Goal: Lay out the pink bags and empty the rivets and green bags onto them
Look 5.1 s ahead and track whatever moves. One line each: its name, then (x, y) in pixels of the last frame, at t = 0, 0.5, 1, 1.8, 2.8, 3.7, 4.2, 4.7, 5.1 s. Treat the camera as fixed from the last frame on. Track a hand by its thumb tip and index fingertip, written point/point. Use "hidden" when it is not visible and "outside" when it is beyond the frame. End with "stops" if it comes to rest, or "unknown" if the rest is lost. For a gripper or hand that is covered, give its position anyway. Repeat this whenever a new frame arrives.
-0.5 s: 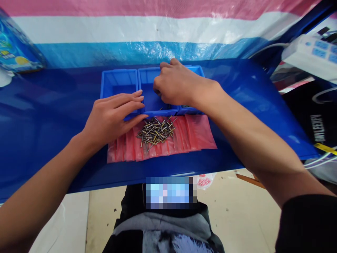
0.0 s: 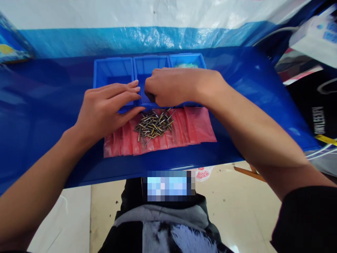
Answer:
cluster of metal rivets: (160, 123) (160, 123) (160, 123) (160, 123) (160, 123) (160, 123) (160, 123) (158, 125) (167, 121)
right hand: (156, 94)/(158, 101) (151, 93)/(146, 100) (150, 96)/(148, 102) (155, 102)/(146, 98) unknown

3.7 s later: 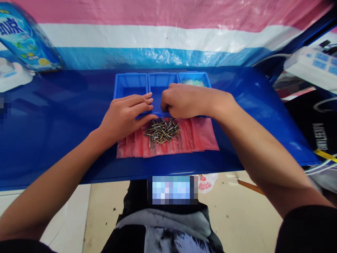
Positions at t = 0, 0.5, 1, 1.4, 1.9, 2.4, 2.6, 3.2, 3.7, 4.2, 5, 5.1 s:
cluster of metal rivets: (167, 130) (167, 130) (166, 131) (174, 128) (181, 130) stops
single metal rivet: hidden hidden hidden (161, 151) (161, 151) (161, 151) (187, 154) (184, 135) hidden hidden hidden hidden
left hand: (156, 118)/(153, 111) (156, 116)/(153, 111) (155, 116)/(155, 110) (155, 115)/(156, 110) (154, 113)/(154, 110) (152, 111)/(154, 112) (152, 112)/(155, 111) (156, 114)/(155, 112) (157, 154)/(166, 133) (150, 155)/(161, 138) (153, 116)/(156, 115) (154, 117)/(157, 115)
right hand: (170, 106)/(169, 114) (187, 112)/(178, 112) (171, 151)/(158, 138) (175, 136)/(169, 133) (205, 160)/(200, 155) (218, 181)/(211, 177) (193, 162)/(190, 155) (189, 136)/(184, 137) (170, 142)/(166, 122) (189, 154)/(186, 136) (196, 97)/(191, 88) (194, 93)/(194, 85)

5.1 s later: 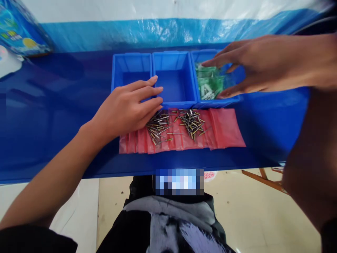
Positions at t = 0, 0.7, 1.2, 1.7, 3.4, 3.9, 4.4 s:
bunch of green bags: (212, 81) (196, 91) (170, 108) (145, 130) (164, 128) (168, 129) (162, 127)
bunch of green bags: hidden (208, 92) (208, 92) (208, 92) (208, 92) (206, 86) (204, 82)
left hand: (159, 109)/(162, 106) (161, 106)/(167, 95) (136, 122)/(134, 101) (128, 142)/(138, 132) (146, 143)/(159, 127) (151, 146)/(164, 130) (161, 153)/(173, 144)

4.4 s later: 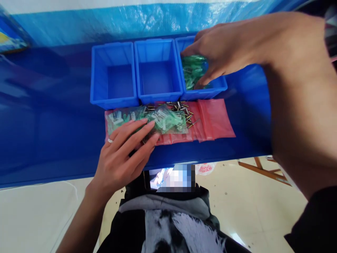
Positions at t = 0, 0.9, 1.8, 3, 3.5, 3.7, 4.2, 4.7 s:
bunch of green bags: (149, 121) (141, 124) stops
bunch of green bags: (194, 72) hidden (177, 115) stops
bunch of green bags: hidden hidden (194, 73) (194, 73) (199, 68) (188, 79) (223, 71) (206, 118)
small green bag: hidden hidden hidden hidden hidden hidden (194, 136) (187, 131)
left hand: (150, 147)/(160, 138) (127, 138)/(121, 119) (132, 142)/(143, 130) (148, 102)/(151, 99) (154, 100)/(157, 70) (148, 96)/(151, 84) (182, 134)/(190, 130) (190, 145)/(191, 135)

